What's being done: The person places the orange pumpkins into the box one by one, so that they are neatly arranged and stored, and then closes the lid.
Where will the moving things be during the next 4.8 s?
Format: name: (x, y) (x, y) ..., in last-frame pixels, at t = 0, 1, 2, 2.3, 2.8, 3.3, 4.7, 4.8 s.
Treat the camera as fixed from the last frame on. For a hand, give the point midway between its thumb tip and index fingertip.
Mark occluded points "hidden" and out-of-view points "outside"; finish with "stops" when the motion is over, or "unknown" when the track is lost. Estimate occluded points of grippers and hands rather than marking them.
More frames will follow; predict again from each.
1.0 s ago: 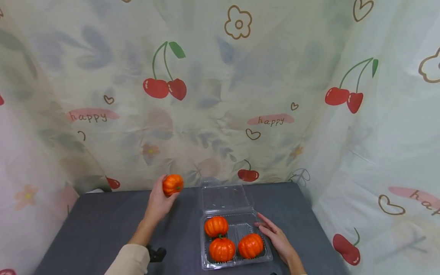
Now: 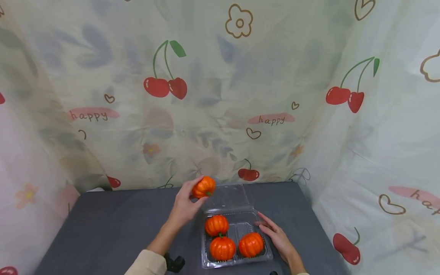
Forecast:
small orange pumpkin: (204, 187) (226, 198) (242, 215) (244, 221) (244, 224) (242, 224) stops
left hand: (206, 186) (224, 197) (239, 214) (241, 219) (241, 221) (242, 220) (208, 201) (206, 201)

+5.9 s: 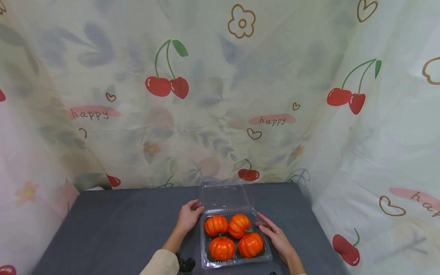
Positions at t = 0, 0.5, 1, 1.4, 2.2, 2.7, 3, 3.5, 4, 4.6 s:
left hand: (203, 201) (202, 201) (202, 199) (202, 201) (203, 205) (203, 208) stops

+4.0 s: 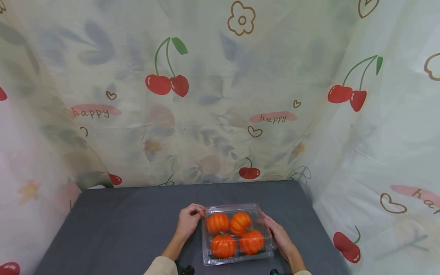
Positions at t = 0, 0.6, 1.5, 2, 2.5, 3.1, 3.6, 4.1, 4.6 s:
small orange pumpkin: (241, 223) (241, 223) (237, 212) (234, 204) (231, 202) (227, 200) stops
clear plastic clamshell box: (237, 234) (237, 235) (229, 220) (226, 211) (224, 209) (221, 207) stops
left hand: (204, 211) (204, 208) (197, 211) (197, 216) (198, 223) (195, 222) (194, 223) stops
right hand: (260, 211) (260, 214) (256, 209) (253, 202) (251, 202) (248, 214) (244, 223) stops

